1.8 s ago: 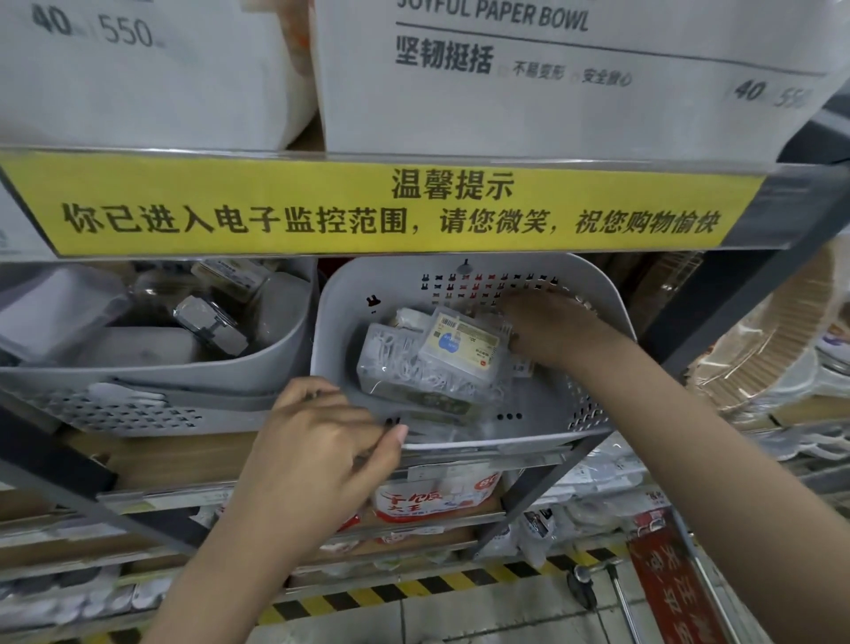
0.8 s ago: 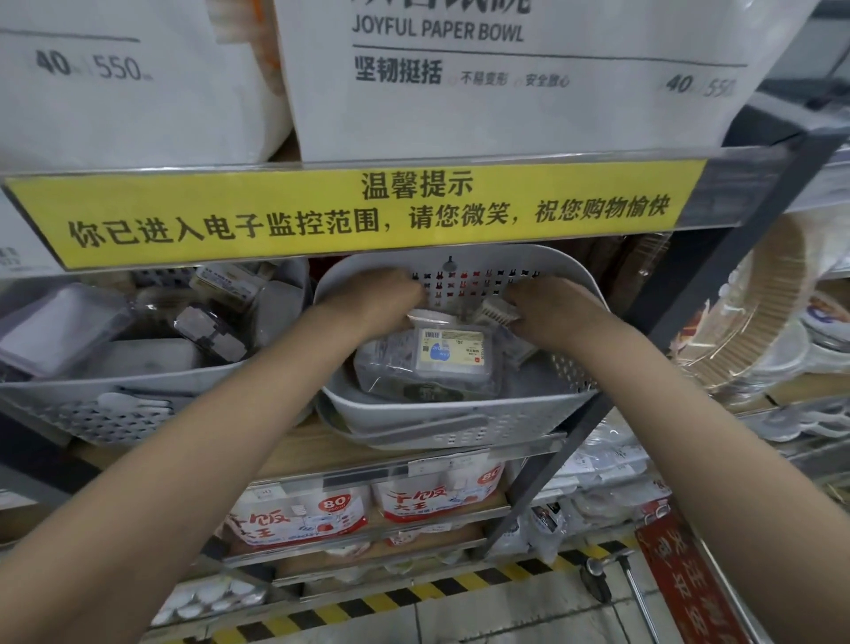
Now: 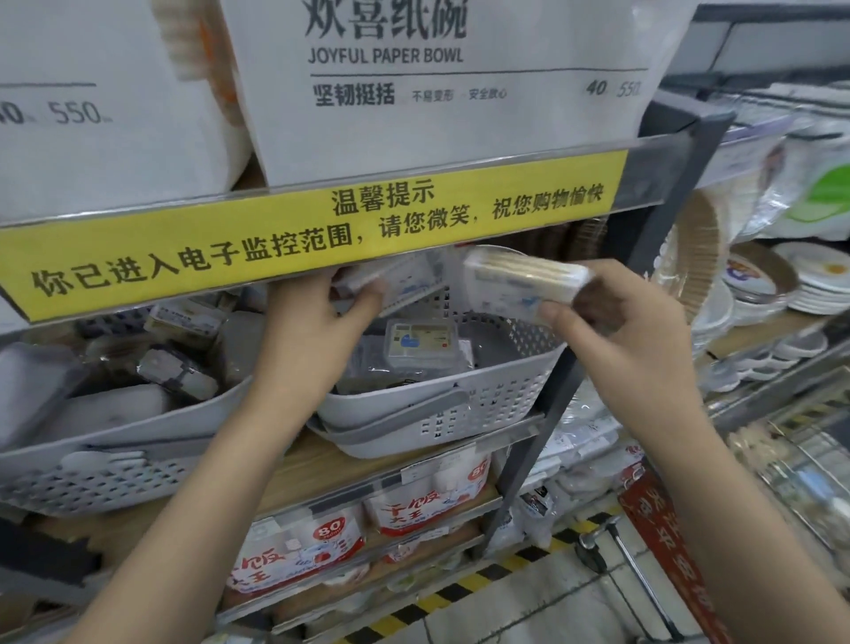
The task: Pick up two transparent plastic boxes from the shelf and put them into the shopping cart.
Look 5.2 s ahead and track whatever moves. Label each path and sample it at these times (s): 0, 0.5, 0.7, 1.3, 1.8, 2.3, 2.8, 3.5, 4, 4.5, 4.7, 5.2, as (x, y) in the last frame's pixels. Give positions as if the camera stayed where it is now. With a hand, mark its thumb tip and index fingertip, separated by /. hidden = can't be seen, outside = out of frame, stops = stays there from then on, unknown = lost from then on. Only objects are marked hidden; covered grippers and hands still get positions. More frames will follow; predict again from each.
clear cotton swab box: (522, 285) (682, 420) (764, 468) outside outside (776, 513) (711, 541) (690, 555) (684, 557) (699, 552) stops
clear cotton swab box: (396, 279) (610, 349) (737, 410) outside outside (783, 506) (717, 536) (696, 548) (690, 551) (704, 548) stops
left hand: (385, 276)/(375, 256) (585, 375)/(601, 349) (713, 433)/(723, 415) outside (844, 495)/outside (767, 504)/(783, 497) (708, 529)/(721, 523) (696, 531)/(701, 532) (687, 528)/(688, 532) (693, 515)/(693, 520) (716, 504)/(713, 506) (768, 498)/(767, 496)
right hand: (546, 308)/(551, 285) (691, 461)/(681, 417) (773, 498)/(752, 455) outside outside (789, 529)/(799, 515) (710, 570)/(730, 554) (709, 586)/(712, 575) (708, 591)/(712, 576) (731, 587)/(731, 566) (776, 582)/(774, 571) (840, 594)/(831, 597)

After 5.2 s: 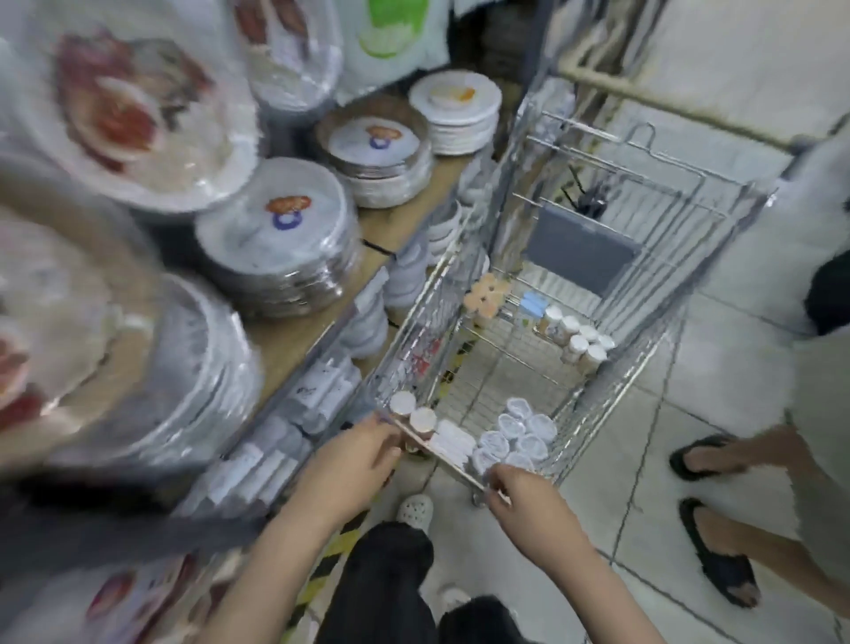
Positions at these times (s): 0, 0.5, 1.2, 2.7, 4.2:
left hand: (395, 445)/(405, 433) outside unknown
right hand: (484, 488)/(484, 488) outside/(228, 633) outside outside outside

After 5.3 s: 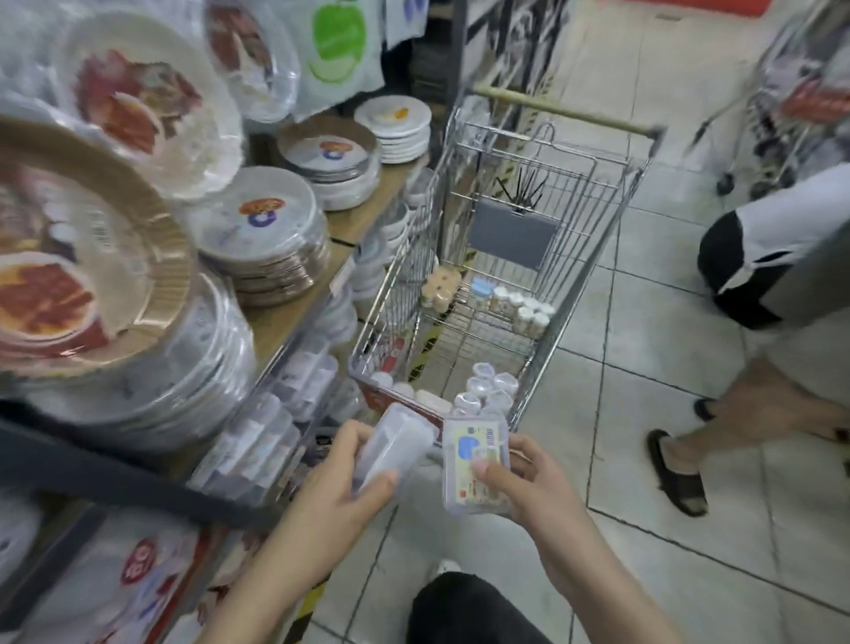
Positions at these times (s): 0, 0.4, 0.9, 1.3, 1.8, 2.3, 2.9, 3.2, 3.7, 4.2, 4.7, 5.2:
clear box with yellow and blue label: (475, 463) (499, 419) (498, 357) (509, 349) (508, 320) (507, 344) (499, 369) (497, 372) (503, 377) stops
clear box with yellow and blue label: (394, 449) (428, 355) (428, 251) (457, 266) (461, 294) (455, 314) (462, 317) (463, 319) (481, 320) (505, 357) stops
left hand: (399, 467)/(387, 451) (408, 363)/(427, 361) (439, 269)/(435, 287) (463, 301)/(453, 285) (457, 305)/(452, 307) (446, 328)/(447, 325) (454, 333)/(457, 326) (456, 334)/(458, 328) (475, 336)/(480, 327) (497, 370)/(504, 365) stops
right hand: (475, 469)/(480, 442) (497, 432)/(503, 417) (495, 369)/(507, 357) (508, 358)/(516, 357) (509, 328)/(522, 322) (513, 352)/(524, 351) (510, 372)/(511, 371) (510, 375)/(510, 376) (524, 347)/(527, 344) (535, 323)/(530, 324) stops

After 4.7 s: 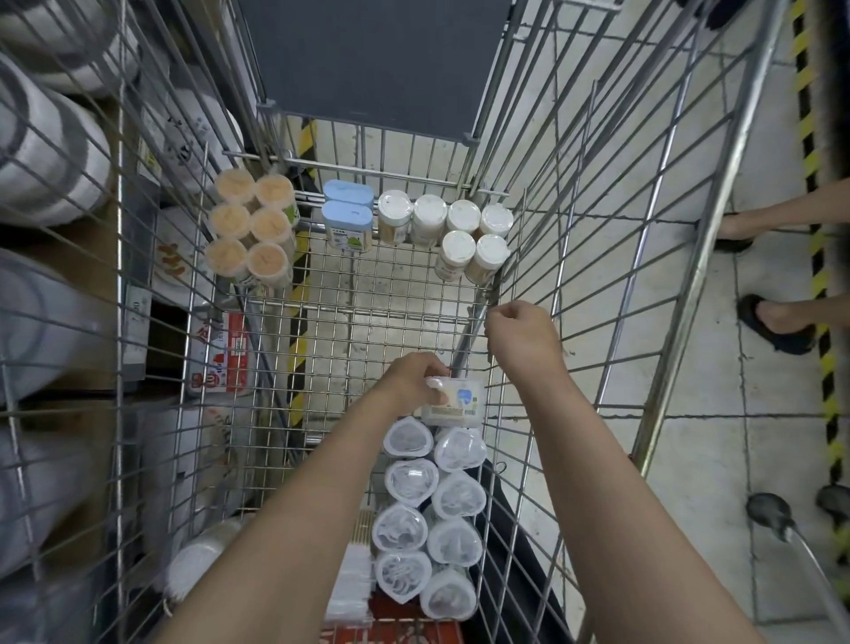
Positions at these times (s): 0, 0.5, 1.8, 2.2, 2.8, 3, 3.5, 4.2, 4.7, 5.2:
clear box with yellow and blue label: (453, 398) (460, 402) (463, 421) stops
right hand: (500, 320)/(481, 322) (493, 323)/(478, 322) outside unknown

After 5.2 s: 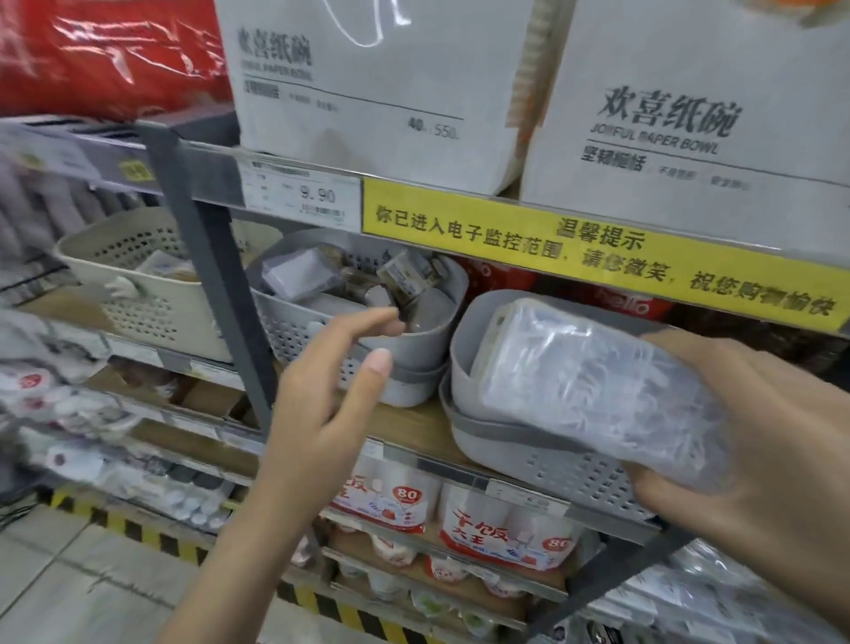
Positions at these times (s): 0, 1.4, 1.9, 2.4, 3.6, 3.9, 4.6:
large clear floss pick box with green label: hidden (303, 409) (204, 390) (200, 376) outside outside outside
frosted clear box with white cap: (379, 299) (379, 299) (379, 299) (376, 297) outside outside outside
left hand: (376, 348)/(395, 313) (295, 461)/(320, 375) (175, 444)/(195, 378) (157, 421)/(199, 376) outside outside outside

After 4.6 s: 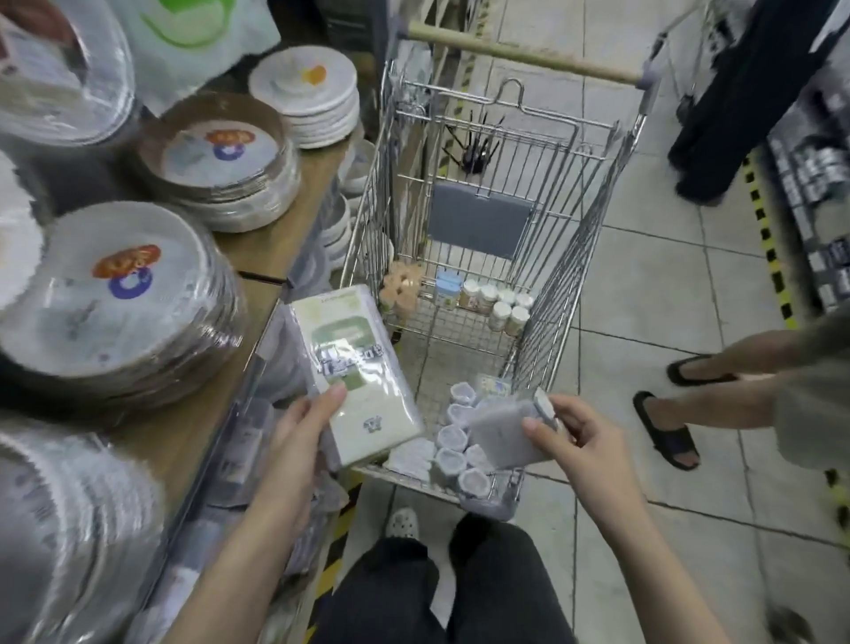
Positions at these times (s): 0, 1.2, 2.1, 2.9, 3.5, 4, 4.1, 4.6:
large clear floss pick box with green label: (353, 376) (391, 365) (388, 364) (386, 358) stops
frosted clear box with white cap: (514, 430) (473, 374) (473, 383) (475, 382) (471, 365) (473, 373) (472, 371) (448, 326)
left hand: (346, 384)/(350, 389) (387, 366)/(382, 367) (375, 363)/(370, 367) (400, 382)/(365, 354) (397, 378)/(369, 353) (418, 422)/(420, 423) (417, 421)/(417, 427) (418, 414)/(421, 417)
right hand: (522, 421)/(528, 401) (474, 371)/(475, 359) (478, 384)/(477, 369) (477, 384)/(478, 370) (473, 362)/(474, 352) (475, 367)/(477, 360) (473, 365)/(476, 357) (445, 319)/(450, 314)

